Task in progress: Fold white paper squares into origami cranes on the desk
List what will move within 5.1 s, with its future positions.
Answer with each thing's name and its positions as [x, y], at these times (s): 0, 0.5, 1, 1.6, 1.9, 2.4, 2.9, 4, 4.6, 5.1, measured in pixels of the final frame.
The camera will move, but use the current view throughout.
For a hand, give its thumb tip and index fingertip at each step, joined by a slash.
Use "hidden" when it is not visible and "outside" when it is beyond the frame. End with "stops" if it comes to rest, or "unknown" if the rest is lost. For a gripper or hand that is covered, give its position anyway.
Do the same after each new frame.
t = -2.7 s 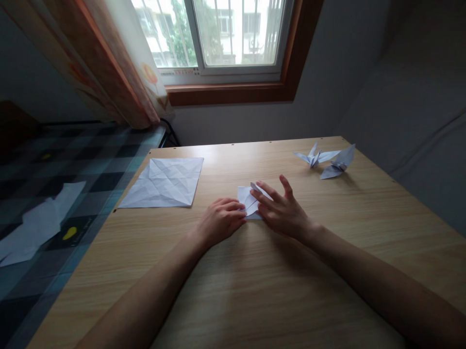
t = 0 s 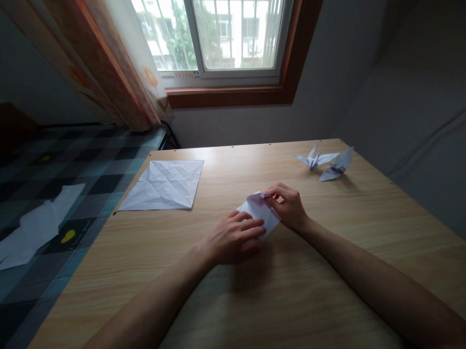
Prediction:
partly folded white origami paper: [258, 213] [253, 222] [254, 225] [255, 229] [257, 229] [258, 233] [259, 234] [257, 230] [256, 230] [260, 227]
left hand: [260, 246]/[264, 233] [247, 216]/[251, 214] [244, 214]/[246, 202] [243, 216]/[246, 211] [246, 218]/[251, 207] [248, 221]/[255, 215] [249, 222]/[257, 217] [245, 218]/[246, 207] [258, 247]/[249, 223] [261, 258]/[253, 225]
right hand: [265, 196]/[264, 198] [259, 210]/[254, 215] [257, 208]/[251, 202] [254, 202]/[251, 205] [256, 201]/[255, 207] [255, 203]/[254, 205] [255, 206]/[255, 211] [256, 207]/[258, 205] [259, 233]/[253, 216] [260, 226]/[256, 201]

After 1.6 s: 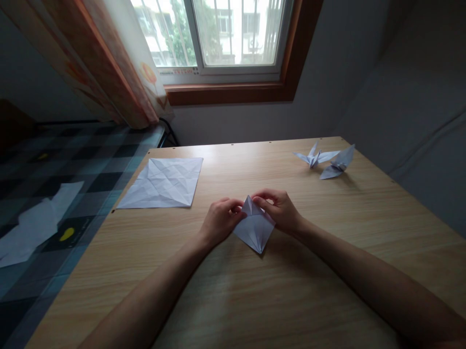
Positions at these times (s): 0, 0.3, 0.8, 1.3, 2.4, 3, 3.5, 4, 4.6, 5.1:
partly folded white origami paper: [254, 227] [256, 228] [257, 232] [258, 232] [256, 229] [255, 228] [259, 226] [254, 211] [249, 210] [247, 208]
left hand: [242, 214]/[246, 209] [245, 216]/[250, 205] [247, 220]/[254, 213] [248, 220]/[256, 215] [245, 217]/[246, 206] [257, 245]/[249, 222] [260, 256]/[253, 223] [240, 220]/[243, 218] [256, 238]/[244, 209] [242, 221]/[246, 216]
right hand: [253, 200]/[250, 203] [256, 199]/[254, 205] [254, 201]/[253, 203] [255, 204]/[255, 209] [256, 205]/[257, 204] [258, 232]/[252, 214] [260, 224]/[255, 200] [266, 208]/[259, 204] [257, 229]/[251, 205] [257, 234]/[250, 211]

